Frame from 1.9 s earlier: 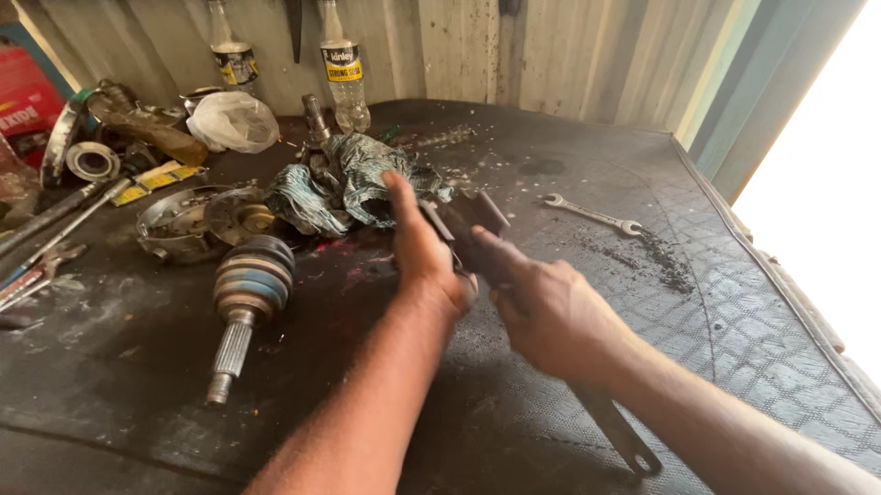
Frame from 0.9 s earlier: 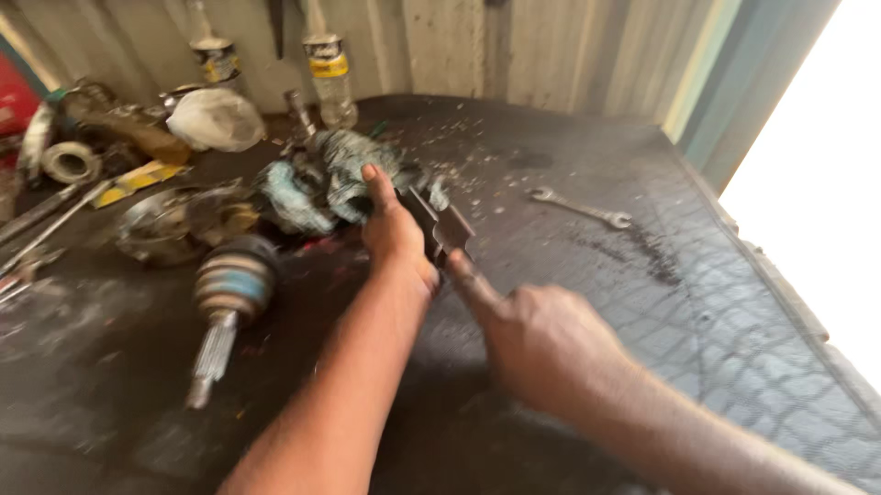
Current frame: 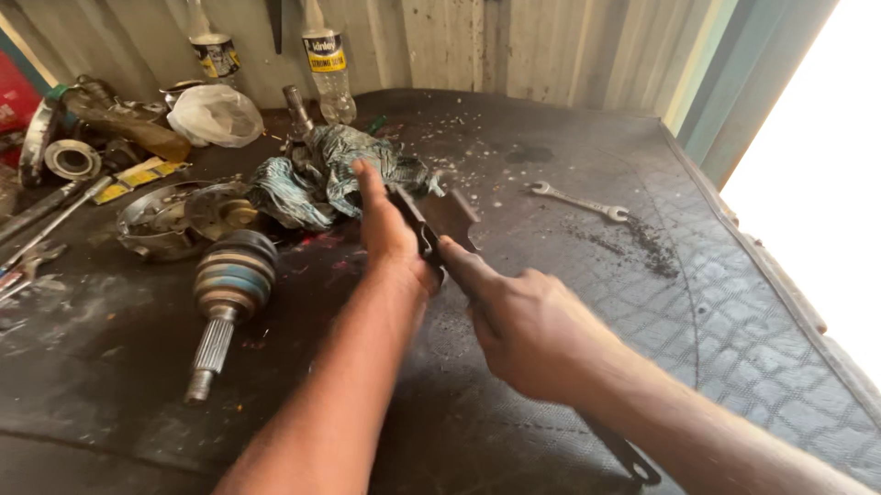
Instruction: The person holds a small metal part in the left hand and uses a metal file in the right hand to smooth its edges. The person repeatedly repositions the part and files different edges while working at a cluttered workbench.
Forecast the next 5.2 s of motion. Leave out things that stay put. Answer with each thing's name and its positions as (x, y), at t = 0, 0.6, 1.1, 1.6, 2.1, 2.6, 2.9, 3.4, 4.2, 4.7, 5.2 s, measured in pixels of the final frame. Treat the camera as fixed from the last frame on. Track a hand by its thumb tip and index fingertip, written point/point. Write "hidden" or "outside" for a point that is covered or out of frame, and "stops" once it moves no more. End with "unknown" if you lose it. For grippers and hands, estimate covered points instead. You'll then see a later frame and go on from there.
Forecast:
small rusty metal bracket: (438, 227) (480, 227) (421, 197) (412, 234) (439, 232) (314, 173) (307, 163) (359, 162) (395, 173) (449, 217) (393, 198)
long flat metal file blade: (530, 344) (616, 250) (629, 250) (594, 303) (651, 186) (574, 280) (584, 311) (468, 411) (467, 400) (460, 405) (648, 310)
left hand: (365, 168)/(423, 181) (442, 161)/(449, 134) (363, 145)/(401, 136) (351, 137)/(416, 180) (378, 140)/(452, 175) (211, 135)/(309, 122) (167, 107)/(283, 82) (237, 113)/(327, 83) (283, 124)/(372, 113) (369, 142)/(457, 168) (293, 135)/(377, 140)
right hand: (494, 310)/(464, 246) (583, 218)/(591, 142) (606, 195)/(602, 165) (566, 253)/(551, 220) (659, 154)/(634, 143) (550, 254)/(529, 222) (539, 302)/(518, 262) (464, 270)/(469, 219) (477, 406)/(485, 381) (464, 417)/(477, 390) (639, 303)/(632, 294)

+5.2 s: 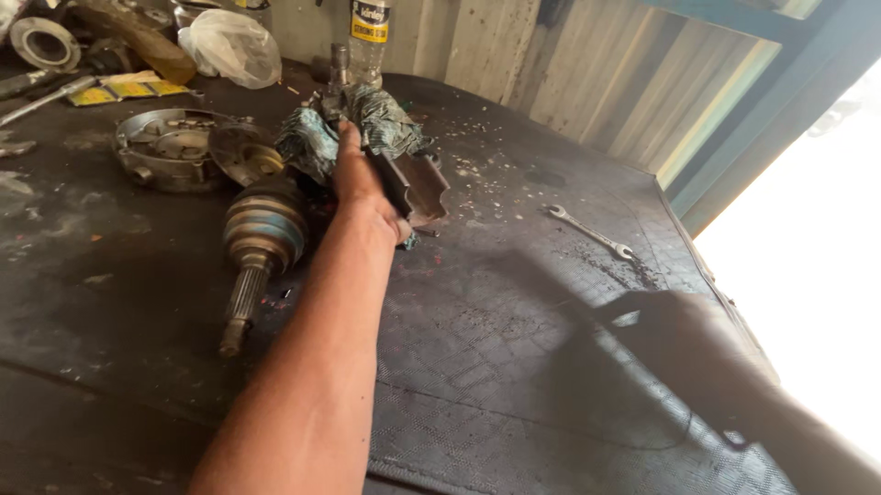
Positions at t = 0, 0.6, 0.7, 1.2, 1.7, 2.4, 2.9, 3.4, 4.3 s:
small rusty metal bracket: (412, 186) (396, 176) (394, 176) (413, 180) (461, 208) (483, 237) (496, 256) (498, 262) (498, 313)
long flat metal file blade: (619, 344) (598, 313) (554, 324) (607, 329) (645, 275) (604, 269) (611, 277) (629, 281) (670, 291)
left hand: (333, 94)/(409, 124) (304, 89)/(387, 92) (304, 90)/(386, 86) (333, 90)/(420, 105) (415, 107)/(483, 158) (450, 134)/(499, 194) (478, 147)/(518, 211) (470, 151)/(514, 213) (435, 204)/(480, 233)
right hand: (620, 337)/(611, 327) (579, 295)/(563, 282) (547, 305)/(531, 285) (596, 321)/(586, 309) (654, 256)/(640, 249) (584, 274)/(609, 239) (618, 264)/(600, 250) (622, 271)/(616, 262) (642, 301)/(653, 290)

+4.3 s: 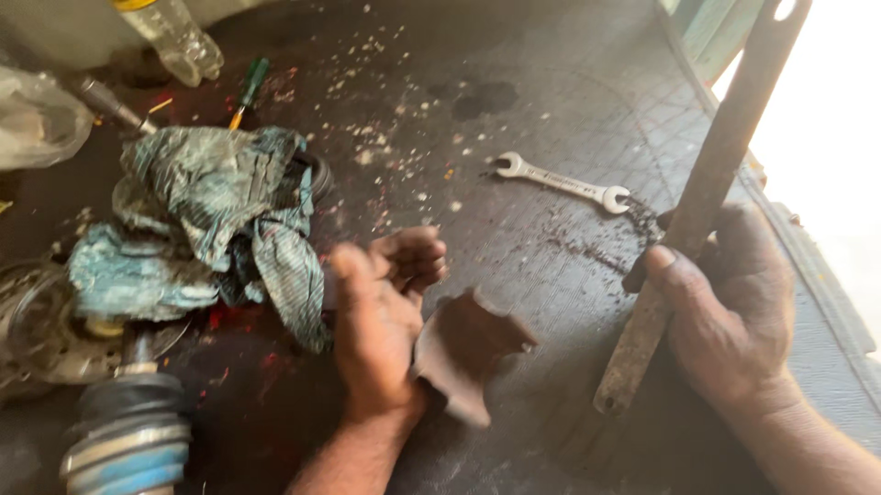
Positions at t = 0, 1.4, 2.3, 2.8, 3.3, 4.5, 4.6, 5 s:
small rusty metal bracket: (471, 351) (521, 350) (527, 373) (522, 382) (519, 383) (522, 373) (525, 369) (526, 357)
long flat metal file blade: (702, 199) (774, 265) outside outside outside outside outside outside
left hand: (336, 259)/(422, 237) (496, 337)/(484, 287) (552, 439)/(506, 327) (543, 445)/(471, 312) (536, 443)/(468, 307) (533, 429)/(478, 297) (537, 428)/(479, 294) (536, 409)/(480, 285)
right hand: (660, 253)/(674, 223) (696, 285)/(719, 260) outside (597, 474)/(604, 454) (575, 456)/(583, 445) (565, 426)/(579, 416) (566, 436)/(579, 430) (596, 473)/(608, 457)

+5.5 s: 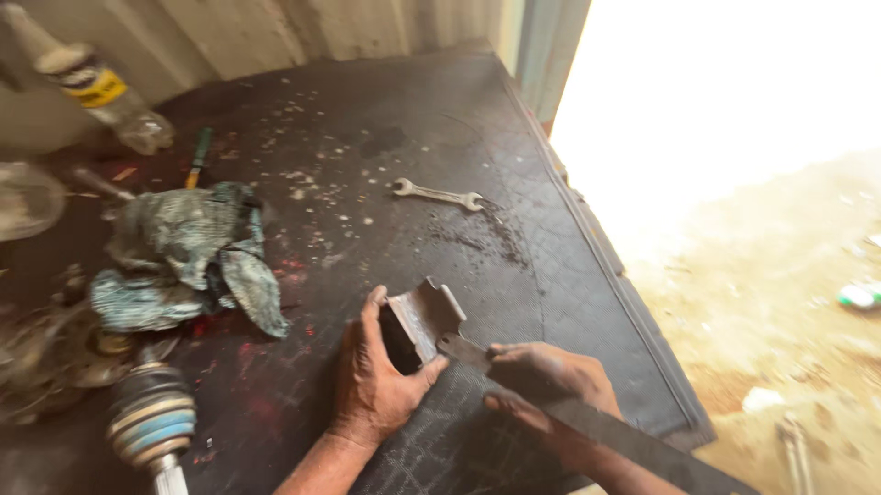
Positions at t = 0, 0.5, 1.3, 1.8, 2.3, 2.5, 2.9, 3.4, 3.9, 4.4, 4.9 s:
long flat metal file blade: (606, 429) (571, 391) (546, 406) (531, 404) (531, 433) (536, 407) (532, 408) (535, 442) (507, 409) (520, 424) (511, 396)
right hand: (491, 402)/(497, 364) (468, 381)/(467, 359) (478, 380)/(468, 359) (470, 368)/(462, 349) (483, 408)/(473, 405) (498, 385)/(484, 365) (498, 405)/(484, 400) (477, 409)/(465, 401) (473, 387)/(459, 378) (468, 382)/(453, 372) (478, 377)/(463, 371)

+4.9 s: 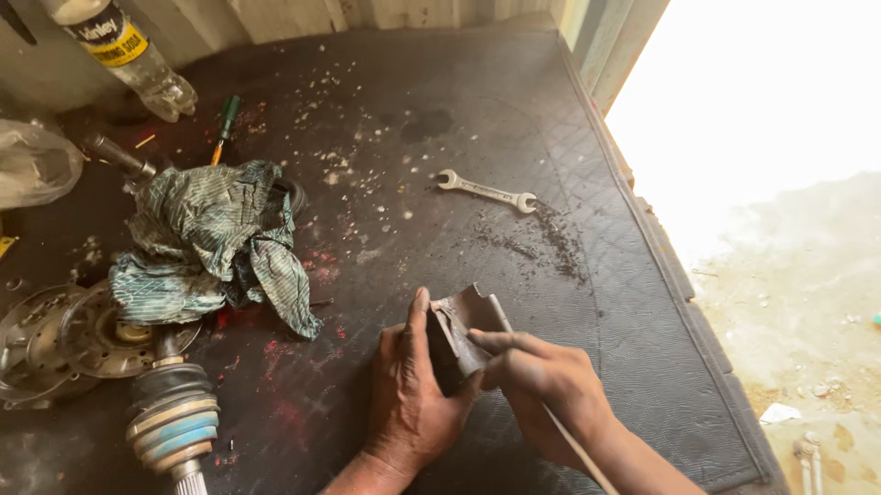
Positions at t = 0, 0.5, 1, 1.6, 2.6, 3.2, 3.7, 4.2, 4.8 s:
small rusty metal bracket: (465, 334) (467, 333) (464, 331) (468, 329) (472, 329) (477, 323) (451, 324) (455, 319) (466, 319)
long flat metal file blade: (548, 415) (576, 450) (567, 451) (574, 476) (565, 475) (592, 452) (591, 453) (568, 405) (580, 421)
left hand: (486, 381)/(413, 292) (490, 378)/(414, 291) (486, 373)/(413, 287) (486, 371)/(414, 286) (486, 366)/(418, 283) (484, 358)/(430, 271) (471, 361)/(394, 287) (473, 354)/(401, 281) (484, 357)/(413, 282)
right hand: (511, 390)/(498, 384) (516, 408)/(506, 393) (533, 409)/(514, 394) (515, 417)/(513, 412) (516, 419)/(524, 413) (542, 403)/(534, 395) (542, 404)/(521, 398) (527, 373)/(506, 369) (540, 383)/(517, 376)

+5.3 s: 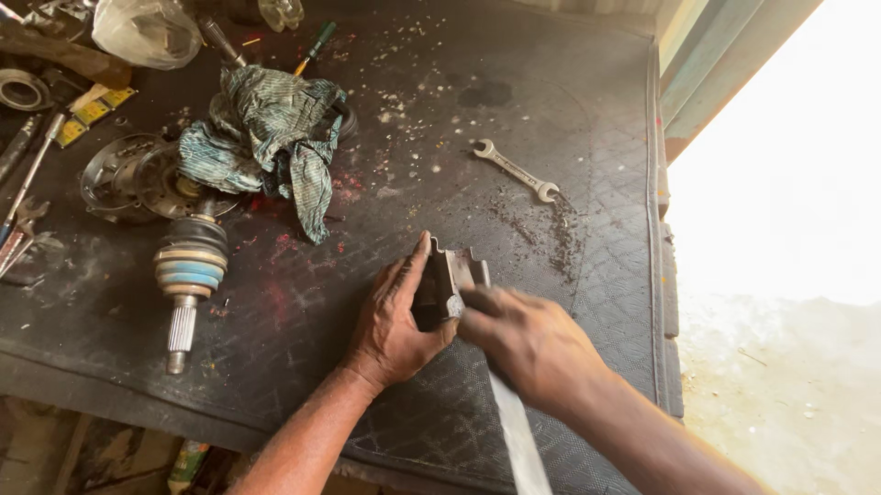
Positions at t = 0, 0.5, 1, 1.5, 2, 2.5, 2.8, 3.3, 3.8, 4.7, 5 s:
small rusty metal bracket: (453, 282) (452, 279) (448, 247) (453, 250) (448, 250) (450, 247) (458, 244) (476, 253) (462, 246) (500, 259) (503, 263)
long flat metal file blade: (505, 399) (510, 394) (516, 357) (506, 385) (518, 347) (584, 348) (574, 352) (565, 319) (607, 324) (688, 476) (738, 448)
left hand: (460, 318)/(420, 228) (460, 318)/(414, 231) (462, 283)/(417, 207) (464, 284)/(420, 209) (464, 283)/(421, 207) (468, 283)/(425, 206) (471, 281)/(426, 204) (490, 291)/(450, 213) (477, 281)/(450, 205) (458, 201)/(496, 216) (491, 289)/(515, 244)
right hand: (489, 338)/(476, 330) (491, 347)/(466, 333) (489, 311)/(471, 302) (489, 326)/(472, 318) (491, 284)/(477, 279) (496, 302)/(505, 272) (504, 313)/(504, 293) (491, 283)/(501, 277) (514, 288)/(525, 275) (580, 366)/(590, 348) (596, 350)/(605, 337)

